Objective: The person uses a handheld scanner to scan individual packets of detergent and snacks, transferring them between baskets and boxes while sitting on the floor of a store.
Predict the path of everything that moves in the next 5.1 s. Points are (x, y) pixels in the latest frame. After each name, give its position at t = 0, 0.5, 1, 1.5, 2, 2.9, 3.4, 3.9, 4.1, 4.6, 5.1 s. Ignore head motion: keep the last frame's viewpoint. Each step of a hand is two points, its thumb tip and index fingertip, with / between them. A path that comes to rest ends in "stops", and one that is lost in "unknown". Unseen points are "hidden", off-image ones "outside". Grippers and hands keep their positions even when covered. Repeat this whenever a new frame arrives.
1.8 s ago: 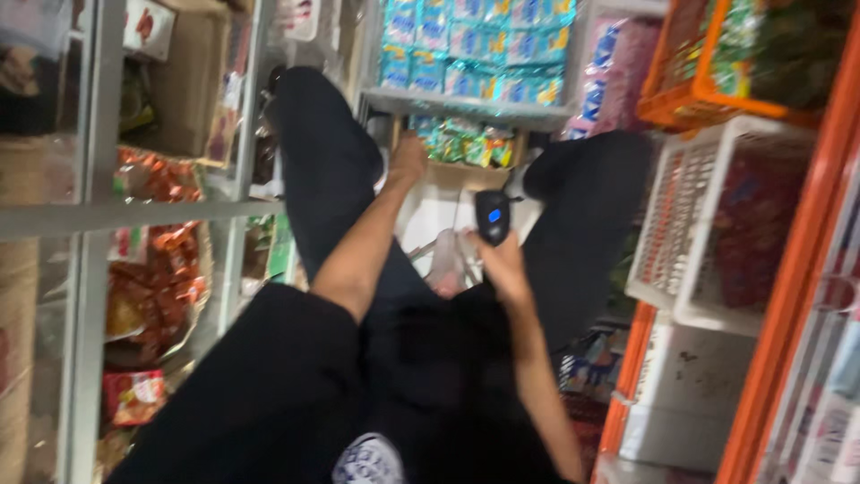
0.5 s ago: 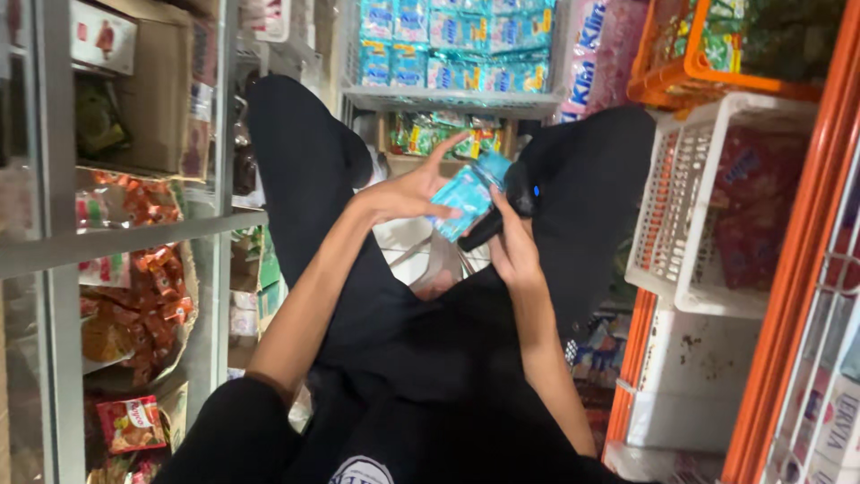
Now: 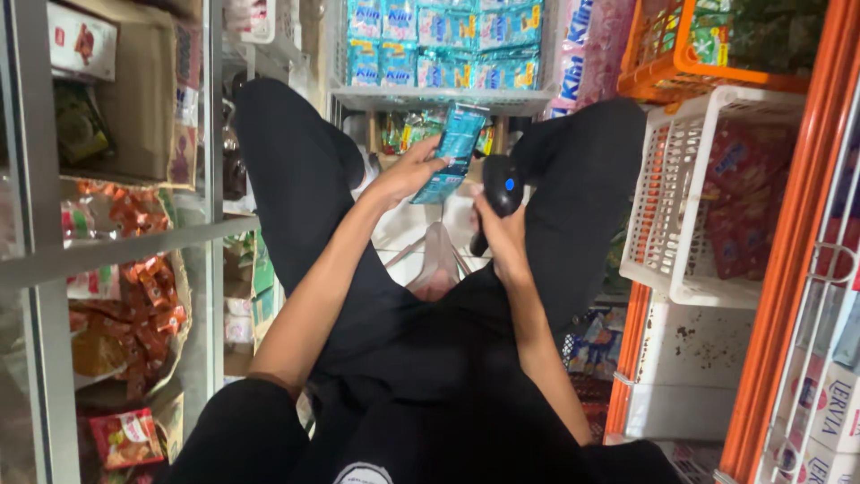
black handheld barcode scanner: (500, 188) (497, 188) (467, 198) (475, 196) (500, 211) (539, 106) (517, 112) (496, 114) (499, 138) (536, 175) (513, 187)
turquoise detergent sachet strip: (451, 155) (455, 156) (439, 127) (444, 124) (479, 149) (373, 24) (376, 34) (370, 44) stops
left hand: (451, 163)/(464, 144) (456, 157)/(464, 132) (434, 132)/(433, 110) (438, 133)/(434, 109) (446, 135)/(466, 135) (367, 46)/outside (410, 76)/(400, 32) (433, 39)/outside (466, 37)/(478, 19) (456, 173)/(476, 154) (455, 167)/(482, 138)
right hand: (477, 189)/(483, 194) (474, 189)/(475, 194) (446, 208)/(458, 224) (451, 205)/(459, 219) (526, 172)/(499, 172) (526, 90)/(524, 90) (505, 99)/(500, 101) (493, 98)/(489, 105) (493, 121)/(494, 128) (532, 154)/(534, 162) (508, 172)/(506, 176)

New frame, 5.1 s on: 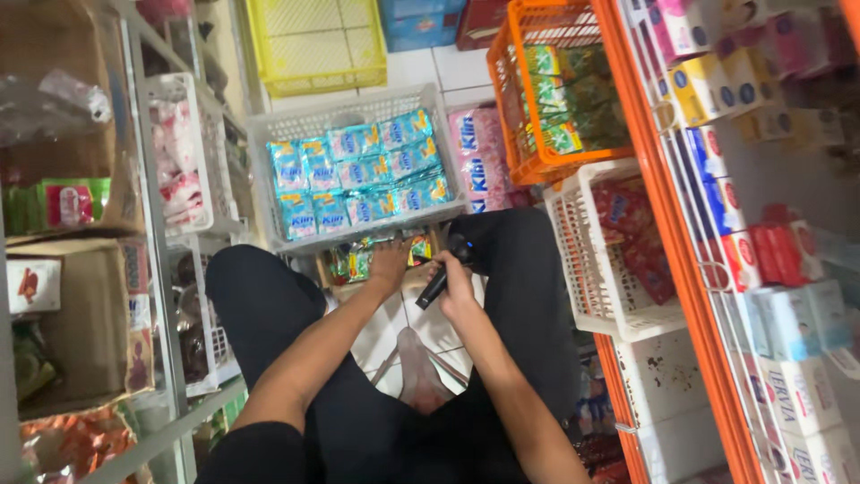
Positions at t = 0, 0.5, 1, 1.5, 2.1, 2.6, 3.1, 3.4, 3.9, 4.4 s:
black handheld barcode scanner: (447, 266) (439, 267) (432, 270) (355, 286) (376, 277) (375, 288) (379, 279) (406, 248) (414, 263) (425, 250)
turquoise detergent sachet strip: hidden hidden (408, 259) (333, 275) (347, 238) (308, 223) (320, 201) (307, 208) (341, 213) (393, 192)
left hand: (397, 264)/(411, 233) (415, 253)/(410, 236) (400, 258)/(387, 251) (301, 241)/(343, 217) (319, 226)/(388, 226) (274, 212)/(329, 193) (289, 192)/(346, 183) (282, 198)/(322, 173) (336, 175)/(352, 164) (399, 203)/(404, 174)
right hand: (439, 256)/(439, 259) (431, 258)/(430, 262) (415, 257)/(416, 251) (333, 317)/(341, 294) (357, 297)/(366, 298) (363, 313)/(371, 310) (369, 305)/(371, 299) (381, 259)/(387, 261) (400, 244)/(402, 252) (413, 241)/(416, 247)

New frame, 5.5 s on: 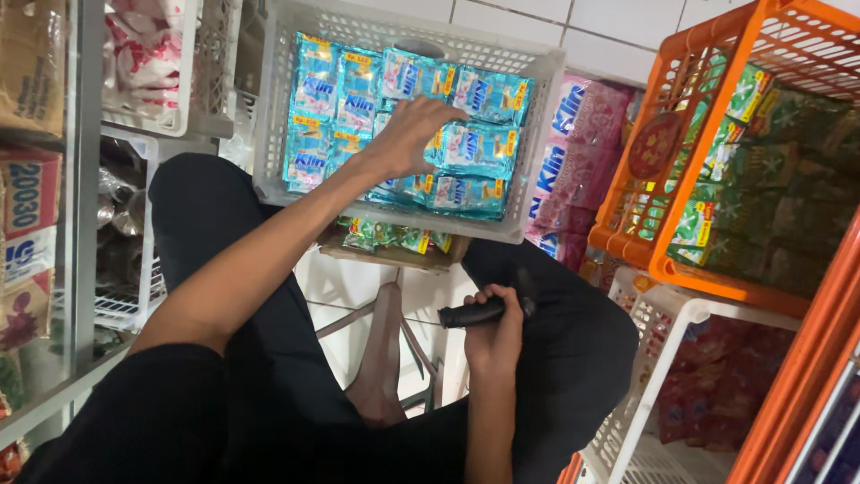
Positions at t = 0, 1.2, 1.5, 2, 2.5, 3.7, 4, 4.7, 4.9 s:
black handheld barcode scanner: (497, 304) (506, 394) (443, 388) (450, 359) (449, 331) (400, 372) (411, 377) (371, 402) (366, 404)
turquoise detergent sachet strip: hidden hidden hidden hidden hidden (389, 371) (429, 298) (327, 331) (338, 321)
left hand: (429, 171)/(461, 118) (402, 233)/(423, 198) (361, 287)/(381, 275) (402, 238)/(407, 222) (408, 205)/(409, 200) (338, 361)/(409, 317) (396, 320)/(425, 259) (319, 313)/(418, 313) (340, 318)/(426, 307)
right hand: (498, 286)/(499, 293) (484, 382)/(484, 375) (403, 393)/(416, 395) (411, 365)/(427, 358) (410, 339)/(423, 337) (355, 391)/(377, 372) (365, 385)/(395, 359) (338, 419)/(355, 380) (336, 424)/(353, 381)

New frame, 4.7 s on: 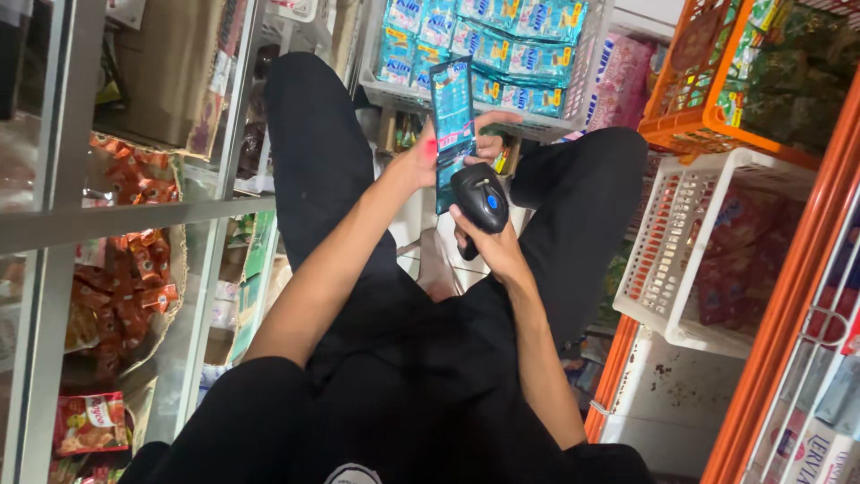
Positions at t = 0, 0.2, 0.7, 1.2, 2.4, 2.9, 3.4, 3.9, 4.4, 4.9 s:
black handheld barcode scanner: (480, 202) (477, 202) (483, 207) (460, 228) (497, 191) (530, 195) (530, 196) (535, 197) (561, 149) outside
turquoise detergent sachet strip: (453, 132) (457, 132) (410, 110) (384, 99) (501, 141) (486, 118) (451, 15) (449, 29) stops
left hand: (458, 99)/(520, 121) (469, 111)/(523, 126) (417, 65)/(483, 72) (382, 59)/(455, 52) (481, 118)/(486, 120) (481, 126)/(477, 74) (448, 34)/outside (461, 30)/(435, 12) (489, 53)/outside (503, 51)/outside
right hand: (455, 214)/(465, 189) (453, 217)/(464, 187) (458, 221)/(468, 227) (448, 251)/(456, 246) (458, 207)/(475, 196) (507, 187)/(510, 187) (513, 195)/(509, 193) (517, 192)/(518, 194) (524, 164)/(531, 161) outside

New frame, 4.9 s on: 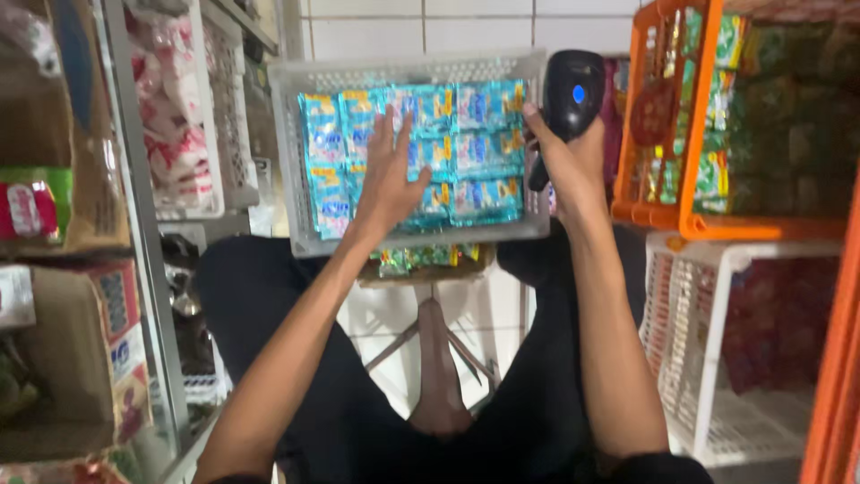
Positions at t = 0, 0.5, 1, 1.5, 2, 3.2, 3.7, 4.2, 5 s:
black handheld barcode scanner: (571, 98) (575, 76) (572, 90) (578, 94) (593, 89) (598, 233) (558, 210) (461, 422) outside
left hand: (427, 171)/(407, 113) (443, 200)/(428, 162) (438, 185)/(451, 153) (440, 180)/(454, 147) (442, 184)/(449, 145) (408, 183)/(423, 147) (442, 200)/(453, 165) (414, 373)/(439, 340) outside
right hand: (527, 115)/(537, 118) (527, 88)/(541, 89) (527, 99)/(535, 99) (533, 105)/(539, 112) (546, 101)/(552, 102) (550, 241)/(564, 237) (513, 221)/(521, 221) (434, 450)/(438, 430) outside

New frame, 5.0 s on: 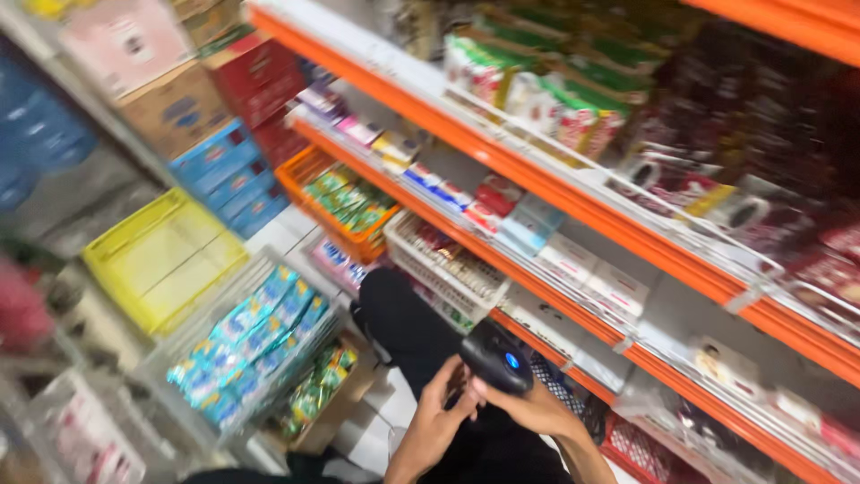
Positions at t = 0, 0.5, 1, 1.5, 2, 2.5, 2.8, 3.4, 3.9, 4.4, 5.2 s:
black handheld barcode scanner: (496, 359) (500, 331) (573, 274) (570, 264) hidden hidden hidden hidden hidden (604, 281) (604, 281)
translucent grey plastic basket of detergent sachets: (246, 347) (246, 347) (246, 347) (246, 347) (246, 347) (246, 347) (246, 347) (267, 350) (250, 336) (307, 400) (461, 431)
left hand: (477, 384)/(476, 366) (478, 346)/(493, 340) (547, 388)/(557, 383) (528, 373)/(540, 370) (436, 426)/(446, 383) outside/(300, 426) (317, 390)/(280, 373) (211, 401)/(198, 401) (166, 388)/(167, 385) (103, 480)/(147, 430) outside/(369, 446)
right hand: (478, 382)/(475, 376) (481, 355)/(483, 349) (575, 296)/(595, 270) (562, 287)/(599, 249) (436, 444)/(444, 391) (309, 482)/(308, 427) (317, 394)/(315, 365) (316, 297)/(321, 283) (325, 291)/(333, 272) (455, 345)/(473, 303) (572, 351)/(574, 333)

